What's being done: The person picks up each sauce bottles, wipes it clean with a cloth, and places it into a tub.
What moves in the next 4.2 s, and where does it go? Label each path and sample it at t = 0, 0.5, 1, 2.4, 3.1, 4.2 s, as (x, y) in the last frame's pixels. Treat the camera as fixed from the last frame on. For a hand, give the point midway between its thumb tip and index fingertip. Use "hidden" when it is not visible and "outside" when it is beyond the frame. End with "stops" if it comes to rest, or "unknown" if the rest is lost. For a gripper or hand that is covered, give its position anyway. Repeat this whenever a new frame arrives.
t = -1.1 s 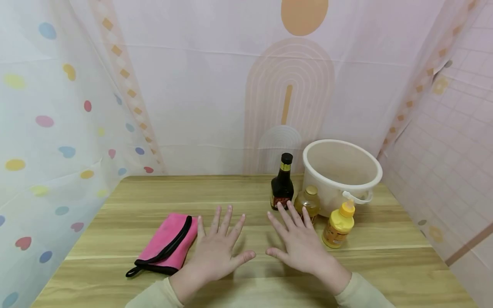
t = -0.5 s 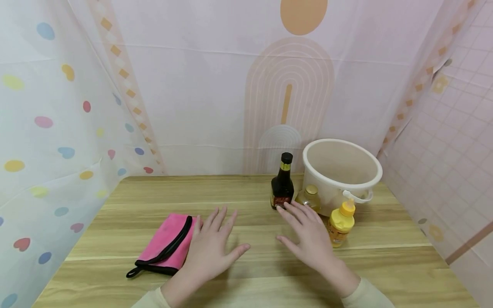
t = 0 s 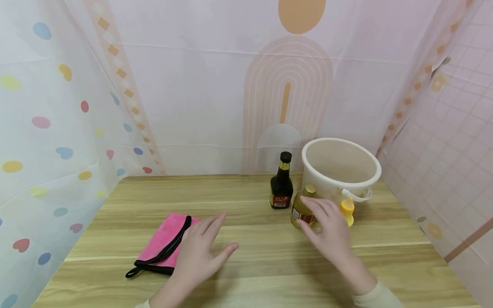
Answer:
yellow squeeze bottle with orange cap: (343, 221) (343, 221) (343, 221) (326, 228) (281, 229) (258, 225)
left hand: (221, 227) (210, 231) (194, 230) (178, 221) (181, 222) (181, 226)
right hand: (287, 207) (323, 197) (335, 201) (320, 212) (274, 212) (248, 208)

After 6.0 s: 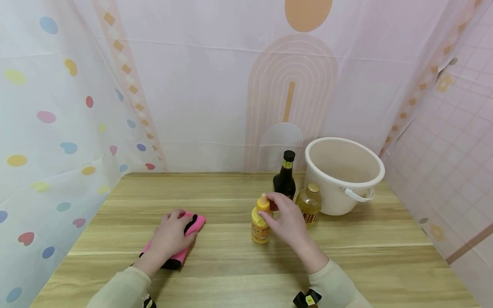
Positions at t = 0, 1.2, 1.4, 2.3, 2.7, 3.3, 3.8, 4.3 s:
pink cloth with black trim: (173, 241) (182, 224) (191, 222) (239, 217) (244, 220) (241, 226) (241, 230) (236, 233)
left hand: (185, 223) (192, 210) (200, 209) (241, 209) (241, 212) (238, 219) (239, 222) (235, 224)

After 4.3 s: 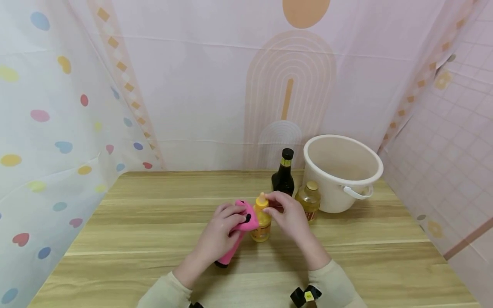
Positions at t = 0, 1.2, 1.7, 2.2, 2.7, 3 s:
pink cloth with black trim: (235, 232) (227, 224) (241, 220) (241, 228) stops
left hand: (234, 223) (229, 212) (237, 212) (239, 222) (238, 225) (235, 225)

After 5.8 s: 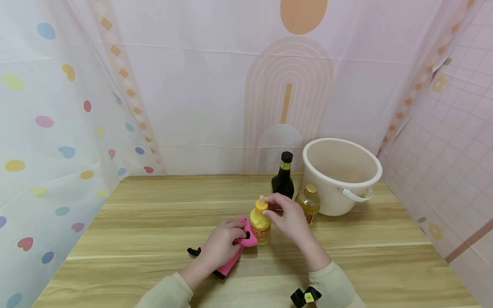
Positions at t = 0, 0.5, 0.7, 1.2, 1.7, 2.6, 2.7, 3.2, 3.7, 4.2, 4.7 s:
pink cloth with black trim: (230, 246) (229, 248) (229, 248) (229, 247) (228, 246) (220, 235) (221, 234) (232, 222) (246, 213) (249, 221) (249, 229)
left hand: (232, 239) (232, 240) (229, 243) (234, 243) (233, 246) (227, 233) (228, 232) (237, 219) (247, 211) (248, 218) (250, 227)

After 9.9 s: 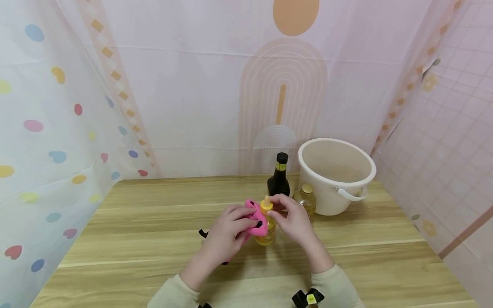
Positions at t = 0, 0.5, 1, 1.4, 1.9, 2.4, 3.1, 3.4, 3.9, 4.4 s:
pink cloth with black trim: (242, 229) (242, 234) (242, 237) (240, 240) (236, 246) (235, 248) (234, 249) (234, 250) (231, 252) (225, 254)
left hand: (243, 228) (242, 231) (241, 234) (241, 237) (240, 243) (240, 245) (240, 246) (239, 248) (237, 247) (231, 247)

